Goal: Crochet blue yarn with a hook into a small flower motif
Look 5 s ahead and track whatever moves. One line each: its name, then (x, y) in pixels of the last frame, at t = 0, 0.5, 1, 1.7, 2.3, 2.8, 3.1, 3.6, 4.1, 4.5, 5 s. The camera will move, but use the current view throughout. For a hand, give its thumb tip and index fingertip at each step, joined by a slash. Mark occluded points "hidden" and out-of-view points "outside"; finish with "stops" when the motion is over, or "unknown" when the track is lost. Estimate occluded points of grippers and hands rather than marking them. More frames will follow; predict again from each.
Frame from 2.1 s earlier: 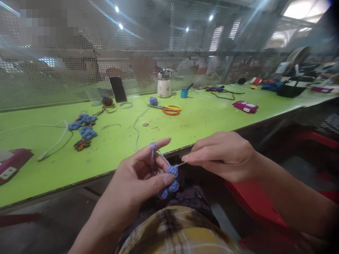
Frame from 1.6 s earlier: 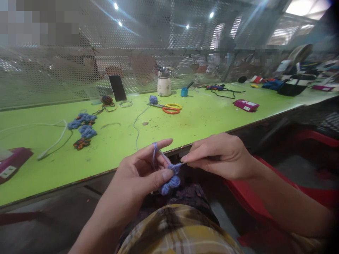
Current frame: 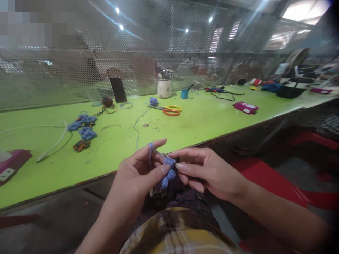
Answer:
blue crocheted flower motif: (168, 173) (166, 174) (165, 175) (165, 181) (170, 174) (171, 174) (170, 175) (168, 178) (170, 175) stops
crochet hook: (176, 163) (176, 164) (177, 164) (179, 166) (180, 164) (182, 164) (183, 164) (184, 172) (180, 168) stops
left hand: (174, 162)/(166, 141) (169, 159)/(166, 144) (167, 159)/(165, 143) (169, 160)/(168, 144) (175, 168)/(169, 140) (177, 169)/(170, 141) (176, 170)/(172, 144) (176, 177)/(176, 145) (177, 173)/(174, 146) (178, 172)/(173, 146) (174, 163)/(170, 152)
right hand: (175, 167)/(163, 159) (172, 169)/(164, 159) (175, 169)/(169, 165) (182, 169)/(176, 169) (185, 167)/(177, 167) (190, 166)/(180, 166) (193, 164)/(188, 169) (190, 172)/(185, 176) (182, 170)/(179, 175) (181, 171)/(178, 177) (180, 170)/(177, 177)

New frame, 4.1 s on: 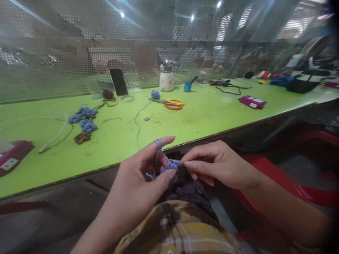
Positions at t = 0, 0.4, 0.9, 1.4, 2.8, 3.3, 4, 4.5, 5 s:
blue crocheted flower motif: (171, 169) (171, 168) (172, 168) (169, 171) (165, 169) (158, 173) (155, 169) (156, 167) (156, 165)
crochet hook: (181, 163) (180, 164) (180, 162) (179, 162) (171, 157) (167, 160) (166, 159) stops
left hand: (178, 167)/(175, 140) (179, 167)/(174, 140) (175, 158)/(171, 146) (172, 158)/(169, 145) (165, 167)/(161, 143) (160, 168)/(156, 143) (158, 156)/(151, 141) (158, 154)/(152, 142) (155, 155)/(152, 143)
right hand: (183, 165)/(179, 169) (183, 165)/(178, 172) (182, 165)/(177, 171) (182, 165)/(178, 172) (170, 160)/(159, 151) (167, 163)/(155, 158) (165, 163)/(153, 154) (168, 163)/(153, 155) (178, 166)/(156, 154)

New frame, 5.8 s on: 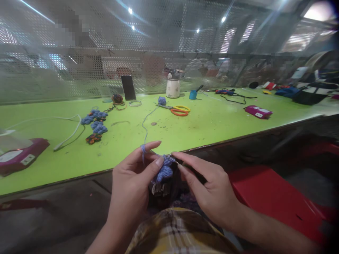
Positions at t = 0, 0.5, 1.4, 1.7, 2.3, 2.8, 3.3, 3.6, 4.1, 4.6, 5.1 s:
left hand: (164, 157)/(157, 143) (164, 158)/(156, 143) (168, 159)/(161, 145) (166, 159)/(160, 145) (165, 161)/(161, 147) (165, 158)/(157, 145) (168, 158)/(162, 146) (168, 159)/(162, 146) (168, 161)/(166, 149) (171, 163)/(164, 145) (171, 168)/(166, 146)
right hand: (183, 168)/(172, 156) (182, 168)/(172, 161) (185, 170)/(169, 163) (185, 169)/(170, 163) (184, 169)/(168, 163) (185, 168)/(169, 163) (185, 169)/(169, 163) (186, 170)/(171, 163) (186, 169)/(171, 163) (180, 165)/(167, 156) (178, 165)/(165, 151)

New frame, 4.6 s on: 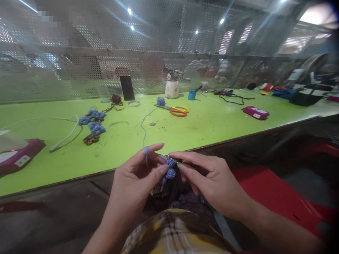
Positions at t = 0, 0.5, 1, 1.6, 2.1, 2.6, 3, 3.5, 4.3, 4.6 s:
blue crocheted flower motif: (169, 170) (170, 170) (164, 171) (163, 171) (163, 169) (163, 172) (164, 174) (165, 168) (170, 169) (168, 169)
crochet hook: (177, 162) (176, 162) (173, 162) (172, 159) (170, 159) (169, 162) (171, 162) (172, 153) (177, 156) (177, 158)
left hand: (169, 164)/(163, 146) (170, 170)/(164, 147) (165, 167)/(160, 145) (164, 166)/(160, 147) (163, 166)/(158, 146) (165, 170)/(166, 151) (163, 171)/(173, 150) (163, 163)/(156, 164) (168, 164)/(156, 139) (166, 163)/(155, 138)
right hand: (178, 166)/(166, 157) (177, 166)/(163, 152) (174, 166)/(163, 160) (171, 163)/(161, 156) (171, 162)/(162, 156) (169, 165)/(160, 162) (168, 166)/(161, 164) (172, 157)/(164, 149) (180, 161)/(168, 155) (180, 162)/(168, 157)

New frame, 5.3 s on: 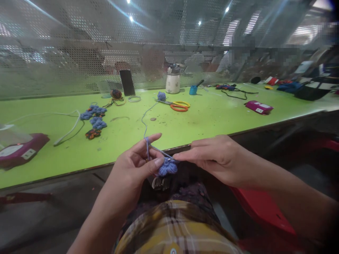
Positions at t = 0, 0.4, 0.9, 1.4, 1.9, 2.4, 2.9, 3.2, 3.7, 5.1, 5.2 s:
blue crocheted flower motif: (168, 167) (168, 168) (167, 166) (168, 165) (166, 156) (167, 165) (170, 169) (169, 164) (167, 166) (161, 170) (161, 171)
crochet hook: (175, 159) (174, 159) (174, 159) (172, 158) (170, 152) (170, 155) (174, 159) (177, 153) (176, 155) (179, 154) (180, 155)
left hand: (168, 156)/(161, 135) (168, 157)/(161, 136) (168, 157)/(160, 135) (168, 161)/(161, 136) (162, 156)/(142, 130) (165, 155)/(145, 124) (168, 159)/(168, 144) (166, 158)/(168, 145) (170, 159)/(169, 141) (164, 161)/(159, 145) (163, 162)/(158, 145)
right hand: (192, 157)/(172, 162) (194, 158)/(173, 162) (196, 158)/(173, 161) (193, 161)/(171, 160) (177, 158)/(162, 153) (188, 160)/(166, 155) (186, 161)/(167, 158) (179, 158)/(166, 154) (177, 160)/(164, 156) (185, 156)/(172, 153) (185, 157)/(173, 154)

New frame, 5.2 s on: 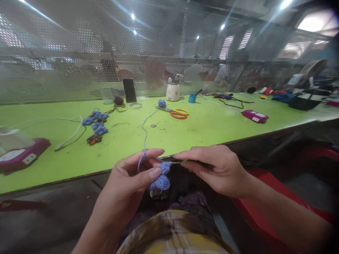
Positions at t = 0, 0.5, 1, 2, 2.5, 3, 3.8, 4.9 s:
blue crocheted flower motif: (162, 178) (164, 177) (163, 177) (166, 179) (166, 172) (168, 170) stops
left hand: (164, 169)/(159, 152) (164, 170)/(157, 174) (165, 169)/(162, 152) (169, 171)/(161, 151) (168, 166)/(161, 163) (166, 164)/(156, 138) (171, 167)/(150, 132) (170, 161)/(144, 125)
right hand: (184, 164)/(173, 161) (178, 170)/(169, 165) (179, 169)/(171, 167) (187, 169)/(176, 167) (178, 169)/(171, 169) (178, 163)/(167, 153) (178, 161)/(168, 156) (189, 162)/(170, 158)

